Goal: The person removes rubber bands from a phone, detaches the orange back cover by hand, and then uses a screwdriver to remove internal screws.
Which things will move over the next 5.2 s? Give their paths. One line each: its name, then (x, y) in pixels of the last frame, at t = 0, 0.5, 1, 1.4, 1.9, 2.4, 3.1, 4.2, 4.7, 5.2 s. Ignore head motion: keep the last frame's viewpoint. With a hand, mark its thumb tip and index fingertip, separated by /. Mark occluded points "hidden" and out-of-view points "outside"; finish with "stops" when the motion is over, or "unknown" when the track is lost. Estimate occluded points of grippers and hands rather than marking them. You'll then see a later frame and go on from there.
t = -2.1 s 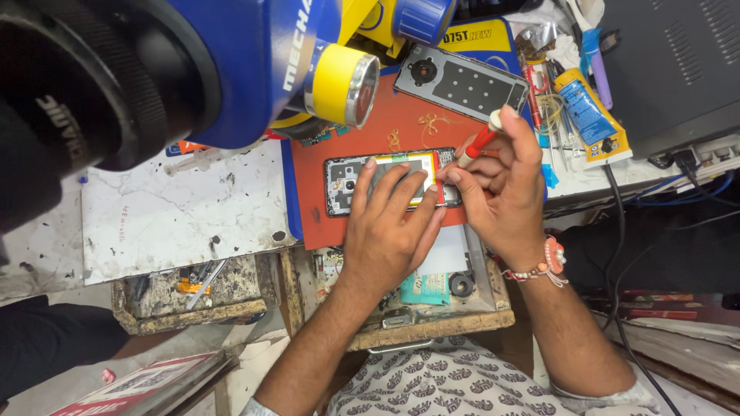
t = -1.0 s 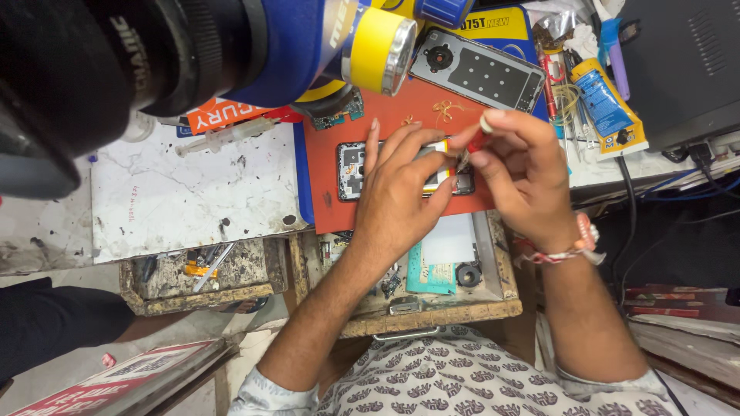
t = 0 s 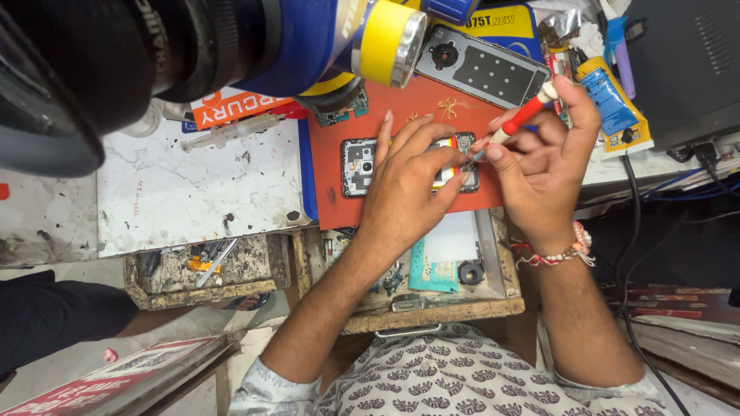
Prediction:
red and white screwdriver: (512, 125) (539, 135) (510, 156) (499, 182) (495, 164) (501, 165) (500, 160) (494, 176) (506, 170) (507, 162)
left hand: (461, 178)/(458, 165) (460, 168)/(457, 149) (461, 172)/(457, 147) (457, 163)/(460, 142) (407, 103)/(414, 92) (432, 164)/(439, 147) (466, 205)/(463, 184) (464, 193)/(462, 158) (467, 207)/(463, 159) (474, 202)/(465, 157)
right hand: (488, 146)/(556, 90) (513, 150)/(597, 116) (488, 174)/(552, 133) (474, 188)/(525, 159) (478, 183)/(515, 140) (470, 188)/(518, 135) (484, 175)/(537, 131) (485, 200)/(521, 165) (480, 189)/(536, 141) (485, 178)/(534, 132)

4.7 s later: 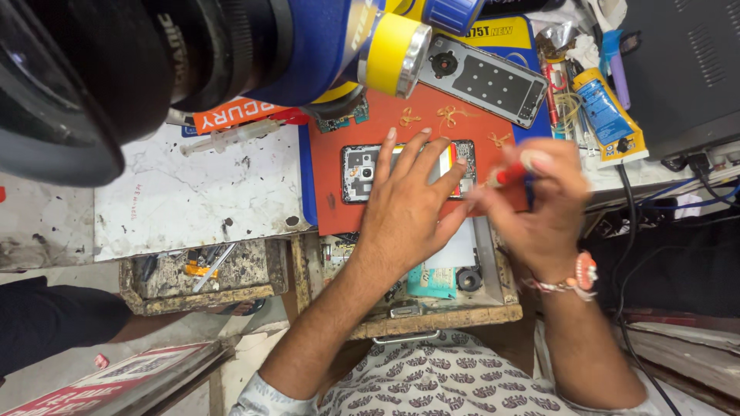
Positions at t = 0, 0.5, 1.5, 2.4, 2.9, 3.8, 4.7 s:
red and white screwdriver: (505, 177) (506, 168) (504, 101) (480, 99) (484, 98) (514, 87) (495, 113)
left hand: (465, 213)/(462, 164) (472, 207)/(464, 163) (431, 130)/(438, 106) (452, 147)/(456, 134) (453, 146)/(462, 130) (460, 142)/(456, 134) (453, 135)/(451, 120)
right hand: (479, 195)/(536, 149) (484, 184)/(533, 139) (485, 120)/(540, 73) (463, 126)/(493, 78) (464, 127)/(508, 68) (486, 105)/(542, 52) (473, 123)/(517, 81)

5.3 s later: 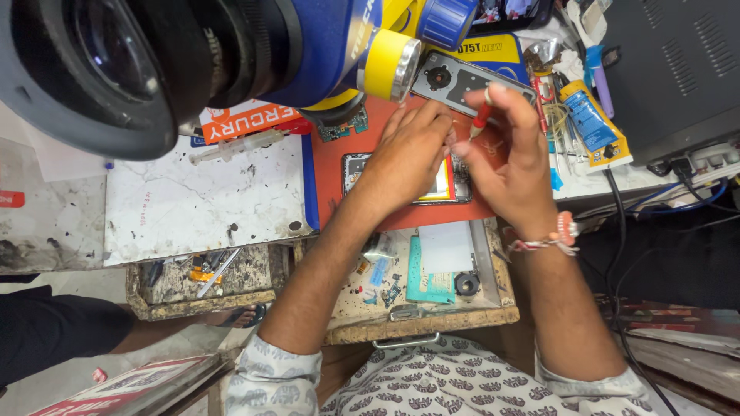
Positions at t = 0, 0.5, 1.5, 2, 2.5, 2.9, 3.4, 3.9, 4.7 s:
red and white screwdriver: (480, 120) (495, 119) (520, 100) (494, 108) (484, 120) (472, 116) (527, 111) (504, 116) (494, 119)
left hand: (450, 144)/(450, 135) (446, 150)/(453, 128) (453, 141)/(453, 134) (449, 148)/(456, 137) (452, 151)/(455, 141) (459, 150)/(455, 145) (459, 147)/(454, 142) (450, 130)/(443, 115) (464, 152)/(457, 145)
right hand: (468, 142)/(502, 97) (466, 141)/(510, 89) (487, 124)/(558, 73) (477, 130)/(531, 79) (462, 137)/(506, 89) (463, 134)/(500, 86) (501, 125)/(561, 86) (483, 133)/(531, 91) (482, 132)/(524, 94)

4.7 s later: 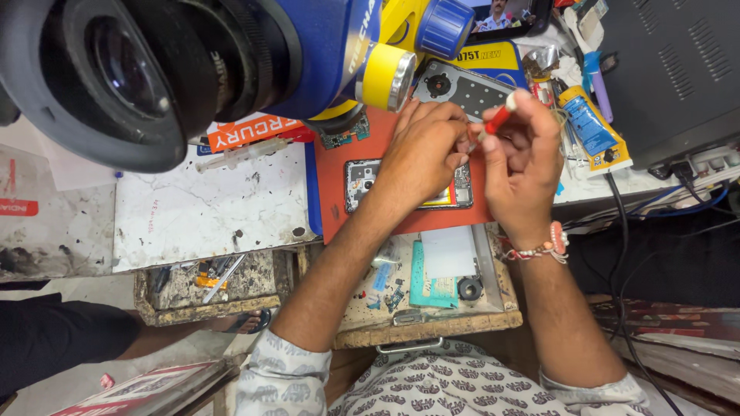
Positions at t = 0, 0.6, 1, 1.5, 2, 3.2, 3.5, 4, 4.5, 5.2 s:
red and white screwdriver: (494, 124) (522, 129) (525, 126) (511, 127) (513, 132) (482, 162) (480, 164) (479, 153) (483, 156) (520, 137)
left hand: (464, 156)/(457, 150) (461, 148)/(461, 131) (466, 145)/(464, 133) (411, 114)/(422, 91) (446, 178)/(452, 158) (454, 210)/(453, 186) (454, 211)/(456, 185) (455, 212)/(455, 190) (456, 209)/(457, 185) (464, 197)/(459, 178)
right hand: (482, 137)/(522, 99) (499, 138)/(560, 109) (502, 135)/(566, 105) (493, 137)/(541, 102) (494, 139)/(550, 105) (476, 175)/(498, 137) (474, 172)/(505, 136) (464, 182)/(495, 130) (477, 171)/(511, 123) (492, 157)/(554, 109)

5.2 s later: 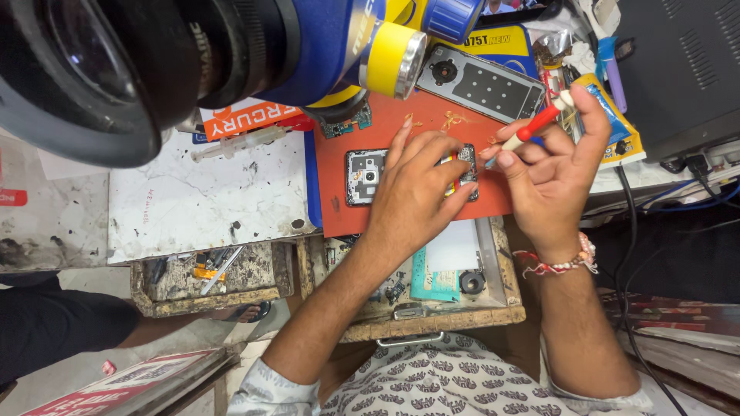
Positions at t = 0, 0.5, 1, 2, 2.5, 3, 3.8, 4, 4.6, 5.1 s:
red and white screwdriver: (530, 129) (517, 134) (518, 135) (501, 148) (501, 145) (546, 130) (575, 123) (580, 124) (571, 162) hidden
small black phone speaker cover: (468, 171) (468, 171) (468, 171) (468, 171) (468, 171) (468, 171) (468, 171) (468, 171) (468, 171) (464, 185)
left hand: (468, 192)/(464, 172) (468, 200)/(462, 167) (469, 198)/(464, 168) (472, 199)/(468, 169) (472, 200)/(466, 171) (470, 182)/(467, 173) (470, 172)/(472, 162) (461, 159)/(465, 145) (423, 139)/(431, 123) (452, 210)/(435, 146)
right hand: (500, 150)/(568, 100) (492, 153)/(557, 104) (492, 153)/(556, 108) (475, 174)/(518, 121) (484, 167)/(529, 117) (522, 146)/(599, 111) (549, 133)/(644, 109) (554, 133)/(648, 114) (563, 152)/(571, 152) (478, 170)/(466, 156)

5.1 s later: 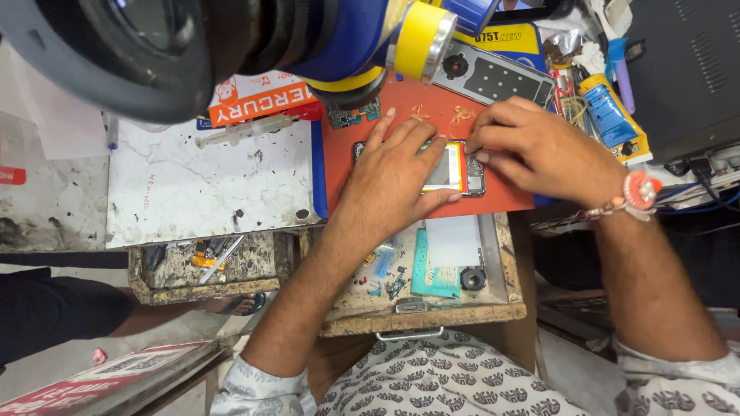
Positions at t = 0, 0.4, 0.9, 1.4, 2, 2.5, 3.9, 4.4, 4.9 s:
small black phone speaker cover: (475, 171) (475, 172) (475, 173) (472, 175) (473, 179) (499, 164) hidden hidden hidden
right hand: (484, 163)/(472, 149) (481, 153)/(472, 152) (473, 153)/(467, 150) (476, 166)/(466, 165) (462, 177)/(470, 166) (499, 174)/(487, 147) (498, 180)/(473, 146) (493, 168)/(471, 143) (492, 175)/(471, 142)

